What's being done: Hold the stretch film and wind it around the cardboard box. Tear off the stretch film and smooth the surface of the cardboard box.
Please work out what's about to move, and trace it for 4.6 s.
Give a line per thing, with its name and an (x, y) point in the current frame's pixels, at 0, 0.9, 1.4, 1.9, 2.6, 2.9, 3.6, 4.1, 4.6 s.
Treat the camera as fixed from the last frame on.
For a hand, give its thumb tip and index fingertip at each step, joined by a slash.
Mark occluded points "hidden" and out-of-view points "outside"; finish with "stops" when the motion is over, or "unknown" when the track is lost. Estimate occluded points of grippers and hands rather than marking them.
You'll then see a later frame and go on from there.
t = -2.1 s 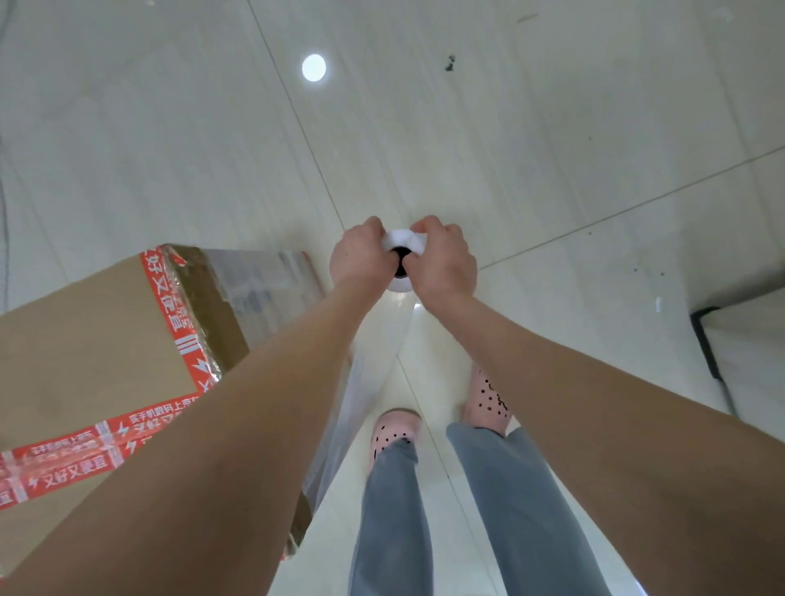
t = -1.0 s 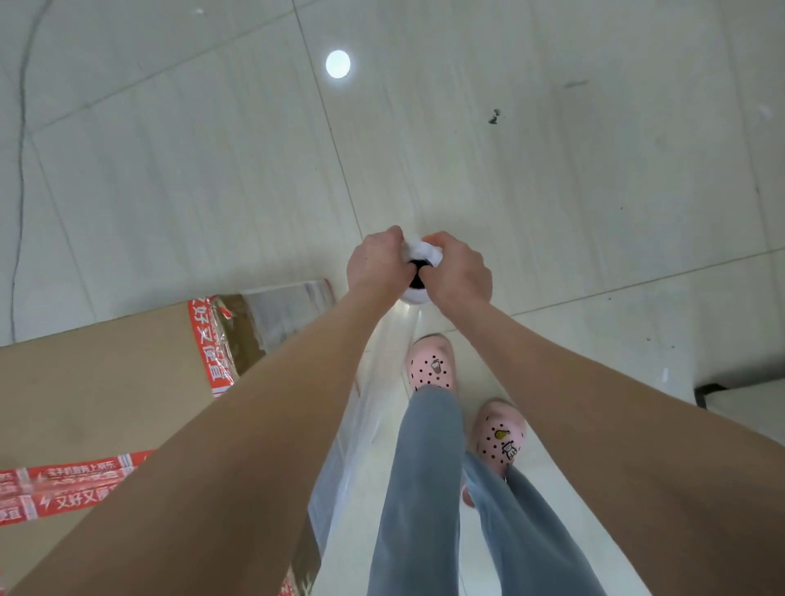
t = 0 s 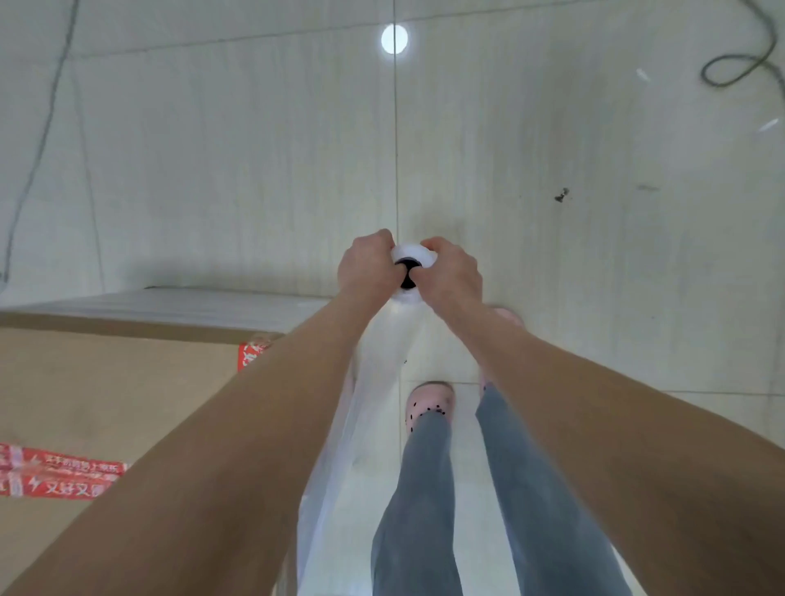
white stretch film roll: (410, 273) (367, 224) (300, 191) (276, 162) (255, 125) (238, 125) (252, 140) (266, 153) (288, 158)
left hand: (390, 262)/(387, 255) (346, 216)/(341, 207) (289, 196)/(271, 200) (261, 164)/(256, 161) (236, 131)/(228, 130) (219, 125)/(211, 139) (225, 139)/(206, 141) (240, 167)/(202, 167) (199, 138)/(190, 145)
right hand: (421, 267)/(421, 241) (375, 216)/(379, 198) (312, 174)/(306, 157) (277, 142)/(263, 125) (237, 91)/(229, 101) (231, 104)/(223, 95) (240, 117)/(255, 95) (254, 164)/(257, 98) (260, 164)/(238, 100)

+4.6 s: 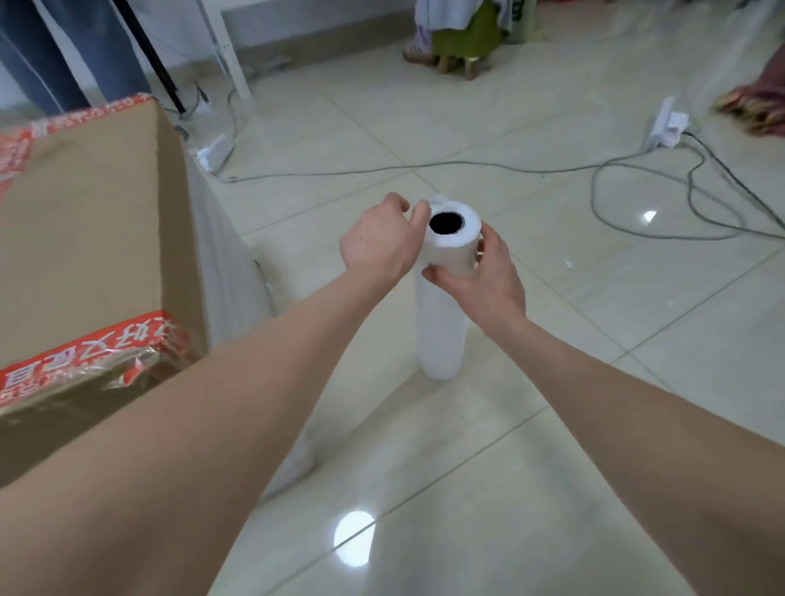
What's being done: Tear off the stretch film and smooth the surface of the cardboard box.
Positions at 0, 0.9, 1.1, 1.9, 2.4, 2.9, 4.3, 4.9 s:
white stretch film roll: (445, 295) (443, 305) (447, 310) (468, 330) (472, 336) (487, 341) (501, 351) (514, 366)
left hand: (415, 199)/(402, 205) (406, 263)/(403, 256) (386, 251)/(399, 259) (431, 266)/(426, 252) (385, 262)/(399, 272) (382, 267)/(396, 274) (396, 268)/(402, 267) (409, 300)/(417, 294)
right hand: (423, 267)/(469, 227) (430, 243)/(436, 225) (440, 245)/(446, 240) (463, 253)/(474, 260) (483, 261)/(472, 255) (515, 264)/(500, 262) (484, 290)/(507, 254) (453, 291)/(457, 293)

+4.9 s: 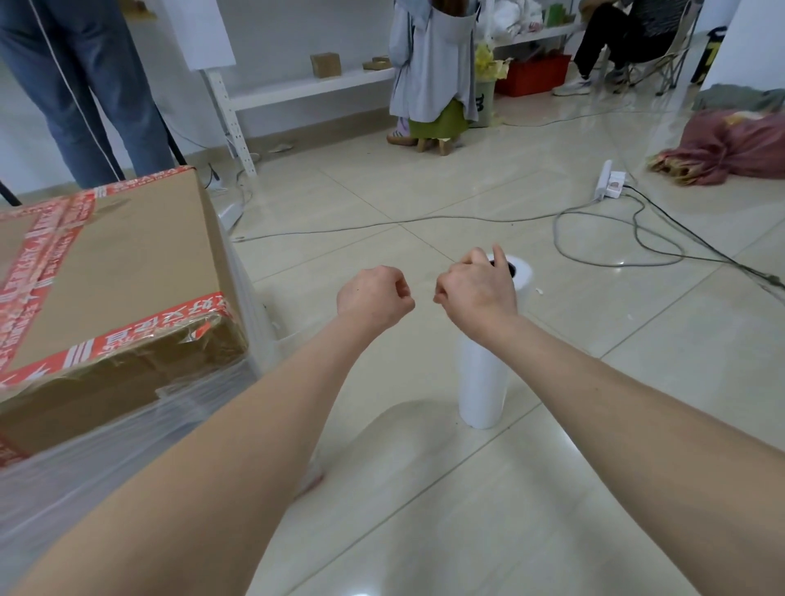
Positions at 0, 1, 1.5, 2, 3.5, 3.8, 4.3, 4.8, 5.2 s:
white stretch film roll: (488, 347) (488, 347) (488, 345) (489, 348) (486, 344) (480, 332) (481, 316) stops
left hand: (400, 296)/(406, 293) (425, 291)/(429, 303) (431, 310)/(434, 296) (433, 319)/(435, 325) (451, 330)/(448, 323) (434, 313)/(434, 323) (436, 307)/(438, 312) (432, 313)/(433, 320) (446, 330)/(441, 322)
right hand: (434, 288)/(438, 293) (447, 293)/(447, 304) (451, 301)/(453, 309) (443, 322)/(436, 295) (464, 308)/(472, 259) (455, 301)/(452, 251) (479, 265)/(465, 236) (449, 313)/(440, 277) (454, 312)/(456, 318)

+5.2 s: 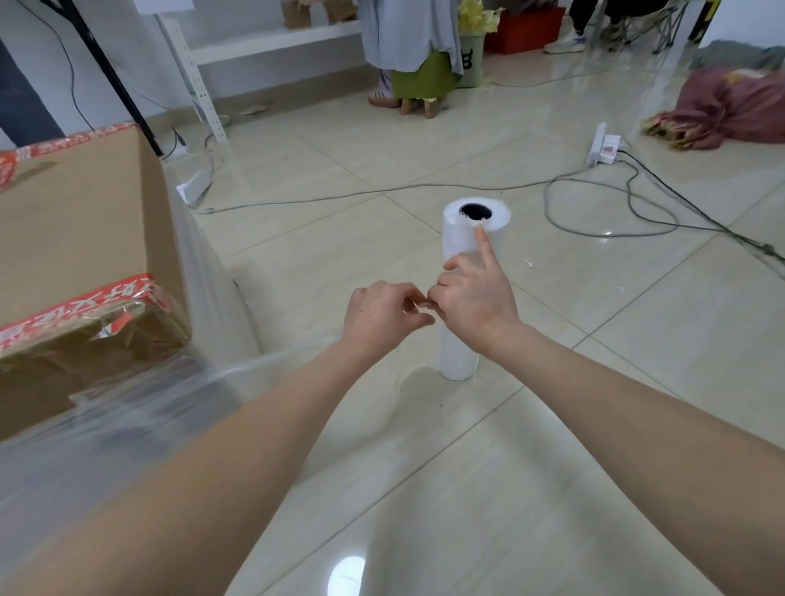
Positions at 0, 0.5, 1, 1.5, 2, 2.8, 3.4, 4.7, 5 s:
left hand: (429, 311)/(423, 301) (410, 303)/(413, 309) (425, 317)/(424, 300) (428, 322)/(425, 329) (386, 318)/(391, 324) (423, 344)/(421, 356) (412, 346)/(413, 351) (420, 359)/(421, 365) (406, 354)/(409, 361)
right hand: (438, 290)/(440, 297) (444, 311)/(447, 320) (448, 306)/(452, 315) (444, 341)/(440, 323) (457, 331)/(454, 335) (437, 340)/(428, 329) (459, 359)/(453, 359) (460, 382)/(454, 380) (459, 366)/(454, 372)

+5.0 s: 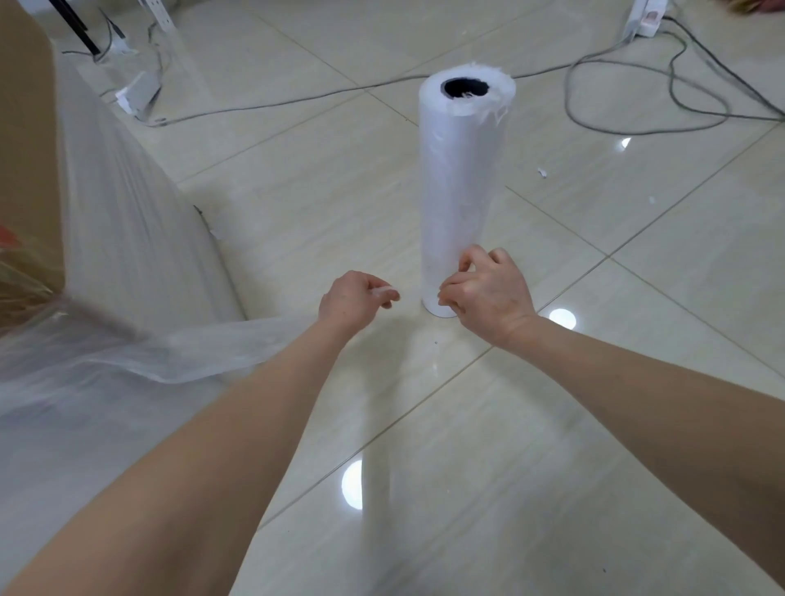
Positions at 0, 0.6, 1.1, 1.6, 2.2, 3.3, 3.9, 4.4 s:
left hand: (393, 288)/(397, 295) (421, 297)/(416, 288) (405, 285)/(403, 294) (391, 293)/(396, 299) (355, 294)/(365, 294) (368, 316)/(358, 299) (401, 301)/(404, 313) (380, 298)/(385, 305)
right hand: (456, 300)/(450, 307) (453, 279)/(450, 284) (446, 312)/(433, 278) (440, 293)/(431, 295) (451, 292)/(436, 295) (414, 306)/(404, 304) (416, 297)/(417, 306) (437, 300)/(433, 311)

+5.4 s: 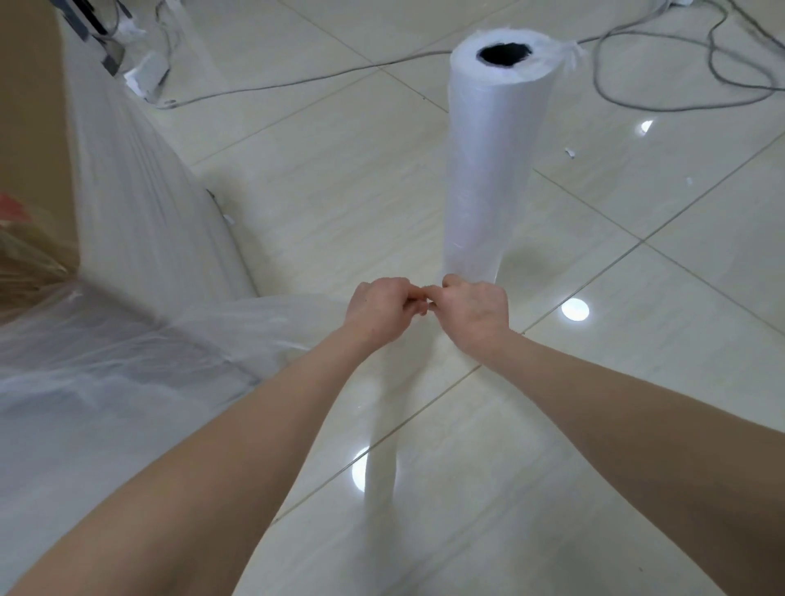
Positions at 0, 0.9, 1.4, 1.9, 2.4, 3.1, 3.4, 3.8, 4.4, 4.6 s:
white stretch film roll: (489, 170) (476, 184) (462, 230) (453, 281) (472, 307) (429, 221) (425, 203) (436, 179) stops
left hand: (414, 296)/(422, 309) (426, 297)/(386, 246) (405, 196)/(408, 189) (475, 21)/(456, 74) (459, 36)/(462, 56) outside outside/(361, 2) (313, 158)/(307, 167) (294, 326)/(286, 314) (273, 362)/(269, 346)
right hand: (437, 298)/(423, 288) (497, 280)/(490, 285) (537, 198)/(531, 184) (550, 21)/(553, 69) (517, 37)/(498, 64) outside outside (336, 123)/(316, 119) (290, 298)/(274, 290) (246, 323)/(241, 301)

